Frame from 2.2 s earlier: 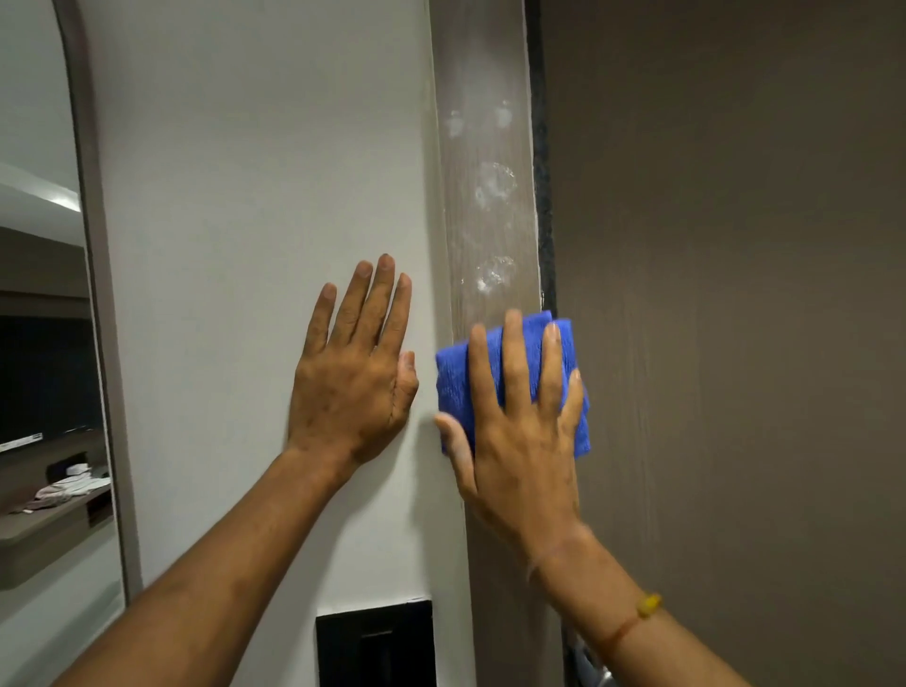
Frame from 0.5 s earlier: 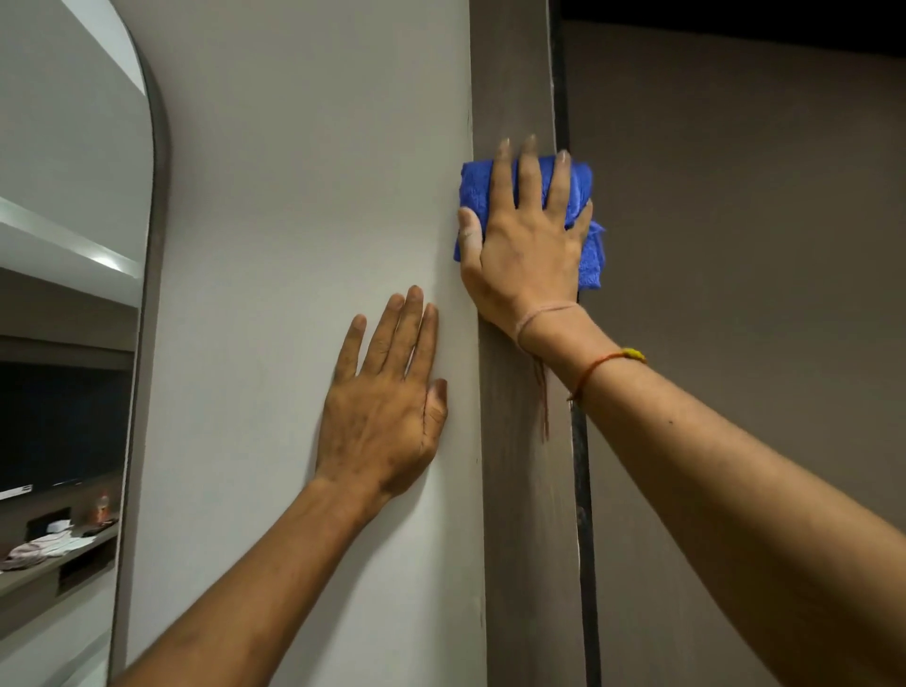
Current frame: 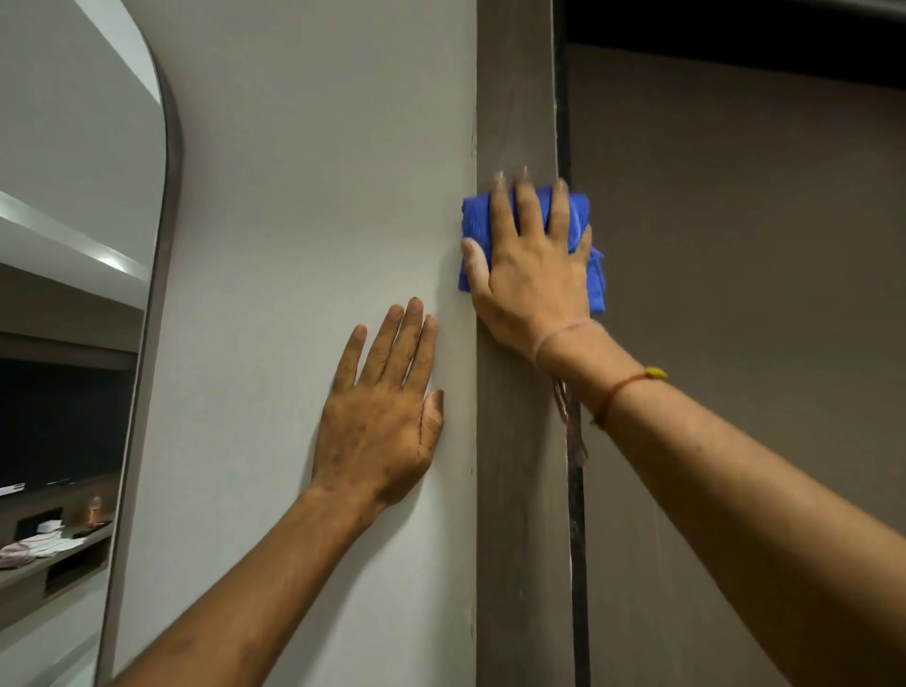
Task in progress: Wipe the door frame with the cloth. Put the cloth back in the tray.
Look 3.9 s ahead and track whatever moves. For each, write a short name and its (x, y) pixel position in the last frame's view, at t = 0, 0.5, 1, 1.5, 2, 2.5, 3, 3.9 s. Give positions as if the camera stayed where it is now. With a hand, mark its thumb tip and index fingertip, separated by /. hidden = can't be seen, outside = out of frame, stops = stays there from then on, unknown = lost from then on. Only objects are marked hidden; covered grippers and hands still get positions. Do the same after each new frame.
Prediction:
blue microfiber cloth: (531, 249) (532, 287) (533, 314) (534, 419) (563, 464) outside hidden hidden
left hand: (438, 388)/(424, 316) (437, 391)/(424, 319) (441, 347)/(423, 276) (436, 354)/(420, 281) (501, 489)/(484, 428) outside unknown
right hand: (466, 241)/(501, 176) (459, 291)/(497, 216) (461, 320)/(499, 245) (456, 431)/(507, 348) (508, 490)/(548, 406) outside unknown

